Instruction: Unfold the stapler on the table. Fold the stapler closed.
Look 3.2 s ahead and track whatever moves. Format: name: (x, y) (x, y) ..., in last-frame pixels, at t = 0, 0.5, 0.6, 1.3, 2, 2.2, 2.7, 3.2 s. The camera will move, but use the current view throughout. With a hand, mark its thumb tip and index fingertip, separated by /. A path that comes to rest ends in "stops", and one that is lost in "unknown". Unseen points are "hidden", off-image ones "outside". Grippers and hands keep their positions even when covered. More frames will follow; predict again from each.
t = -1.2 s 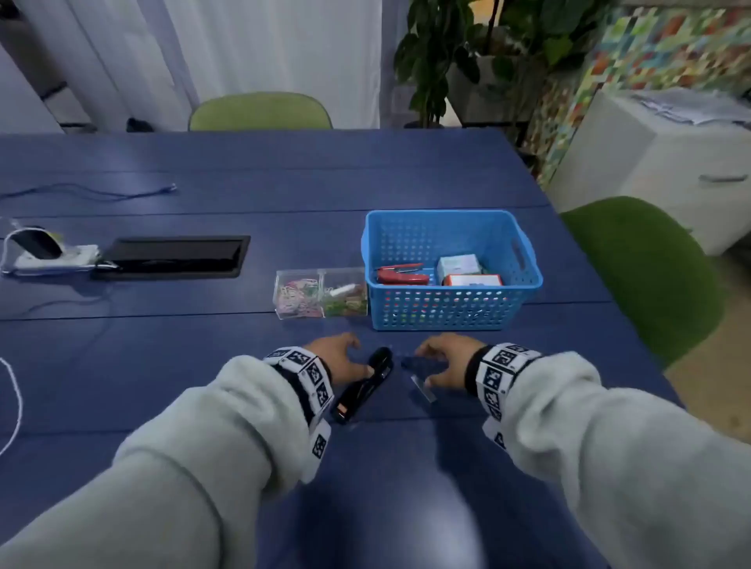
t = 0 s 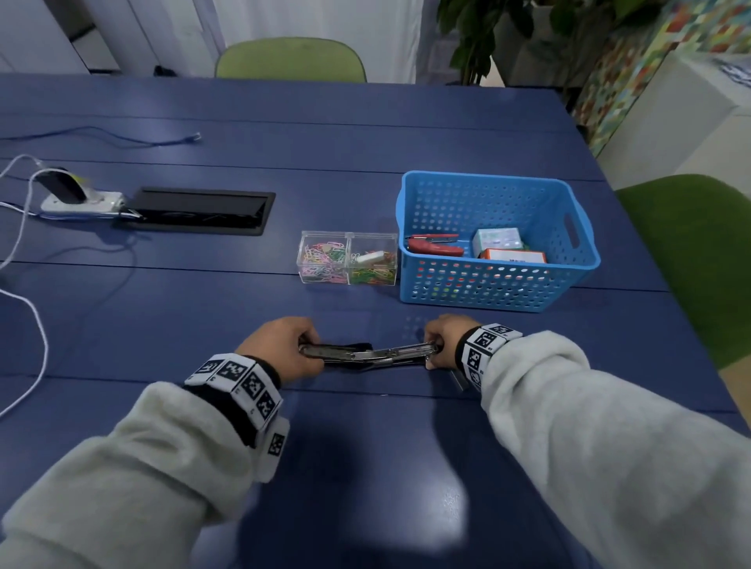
black stapler: (368, 354) (390, 357) (399, 356) (395, 366) (387, 366) (387, 363) (371, 357) (404, 349)
silver strip of staples: (459, 382) (459, 382) (459, 382) (419, 358) (402, 363) (404, 361) (408, 358) (420, 355)
left hand: (320, 361)/(317, 350) (355, 374)/(389, 334) (353, 369)/(396, 339) (349, 368)/(394, 351) (352, 369)/(392, 349) (354, 371)/(379, 337) (323, 367)/(320, 349) (395, 355)/(399, 327)
right hand: (425, 365)/(428, 344) (427, 367)/(428, 343) (433, 371)/(440, 339) (433, 364)/(429, 355) (417, 359)/(420, 363) (415, 362)/(417, 360) (429, 364)/(430, 354) (425, 357)/(428, 351)

